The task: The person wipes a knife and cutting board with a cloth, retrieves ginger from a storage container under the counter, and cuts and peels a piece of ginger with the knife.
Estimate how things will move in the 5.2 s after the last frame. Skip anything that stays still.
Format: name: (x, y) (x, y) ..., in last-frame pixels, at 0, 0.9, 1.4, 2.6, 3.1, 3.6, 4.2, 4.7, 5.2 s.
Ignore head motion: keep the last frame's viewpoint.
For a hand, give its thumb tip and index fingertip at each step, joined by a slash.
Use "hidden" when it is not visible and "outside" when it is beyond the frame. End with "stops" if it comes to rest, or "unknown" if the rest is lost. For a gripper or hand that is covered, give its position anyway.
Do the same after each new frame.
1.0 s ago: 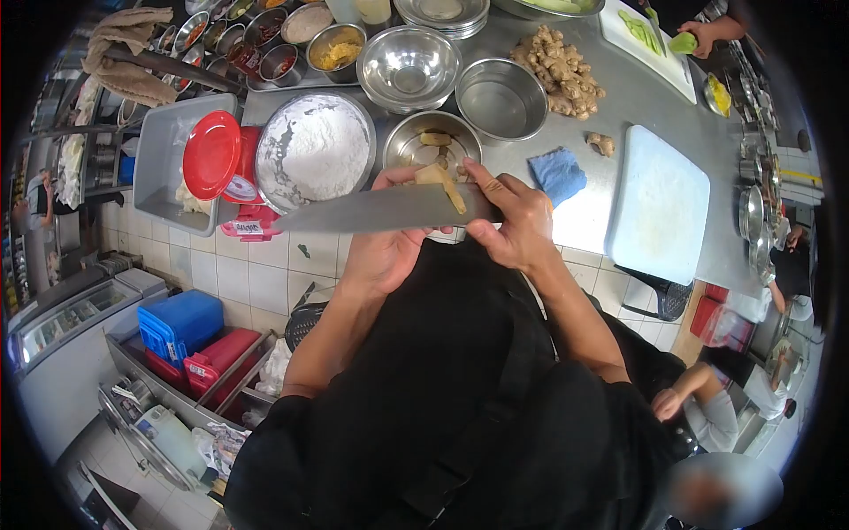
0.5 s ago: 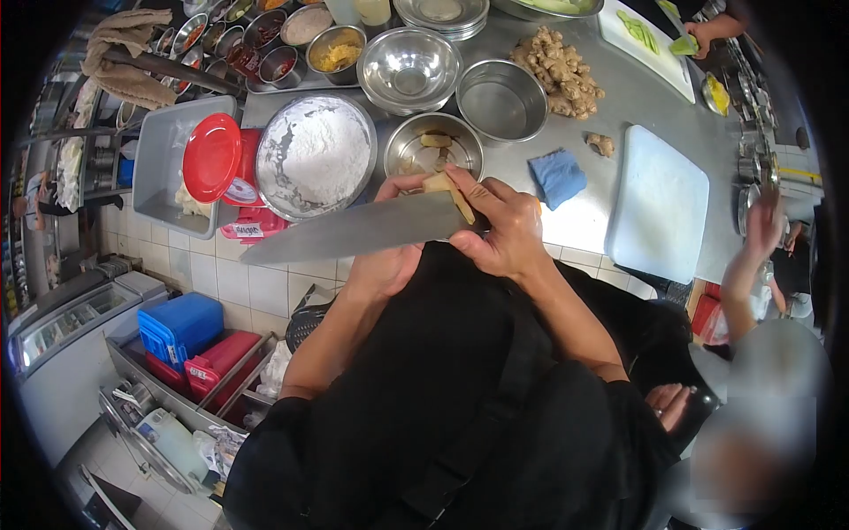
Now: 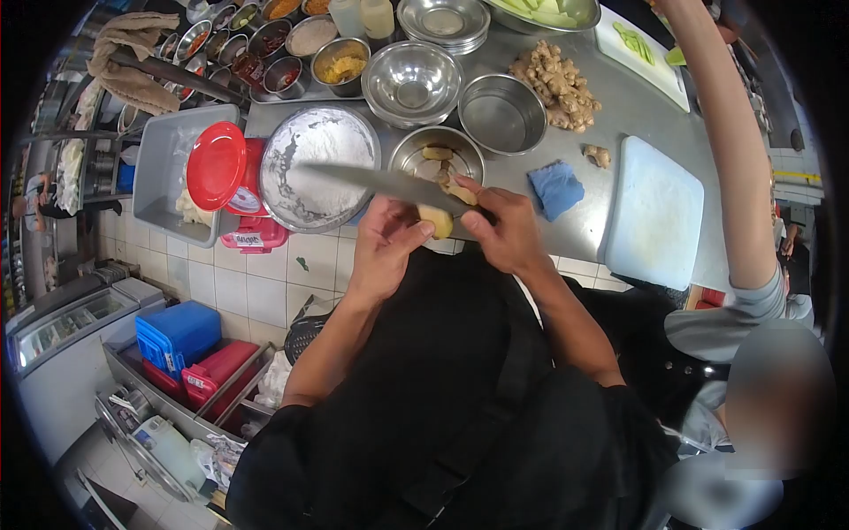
large kitchen knife: (405, 188) (436, 141) (395, 183) (393, 195) (420, 163) (401, 173) stops
partly peeled ginger piece: (435, 219) (425, 189) (424, 173) (421, 177) (421, 190) (423, 202) (424, 209) (426, 213) (416, 206)
left hand: (429, 228)/(421, 185) (419, 198)/(416, 167) (410, 194)/(410, 171) (409, 194)/(415, 174) (405, 195)/(409, 171) (408, 201)/(412, 173) (415, 211)/(413, 175) (423, 222)/(414, 177) (408, 206)/(409, 176)
right hand: (458, 217)/(461, 178) (474, 191)/(465, 167) (457, 218)/(464, 171) (452, 222)/(460, 166) (463, 200)/(463, 161) (456, 208)/(463, 163) (459, 210)/(461, 172) (456, 212)/(452, 181) (458, 215)/(460, 177)

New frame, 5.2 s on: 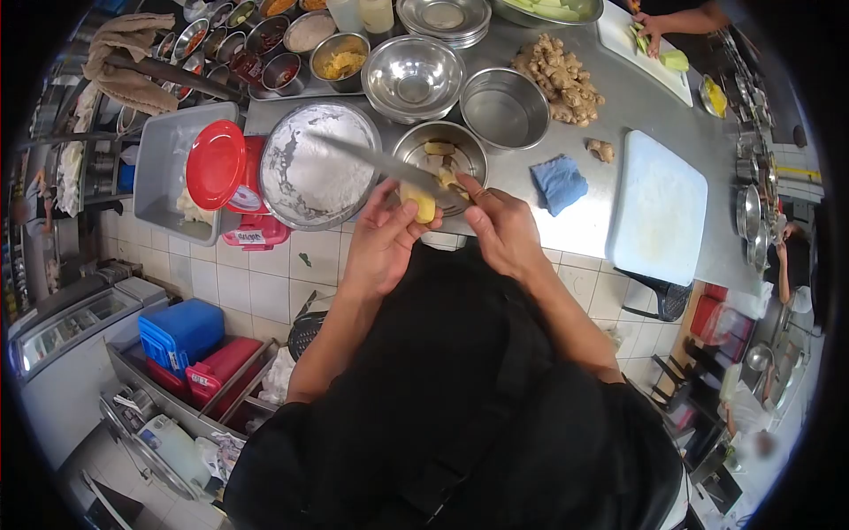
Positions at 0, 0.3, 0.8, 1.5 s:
large kitchen knife: (397, 170) (377, 229) (391, 179) (384, 213)
partly peeled ginger piece: (418, 203) (425, 194) (423, 211) (428, 182)
left hand: (410, 204)/(411, 173) (403, 200)/(411, 179) (408, 212)/(411, 177) (412, 165)/(442, 160)
right hand: (461, 212)/(463, 173) (442, 245)/(448, 181) (456, 211)/(460, 172) (438, 234)/(450, 171)

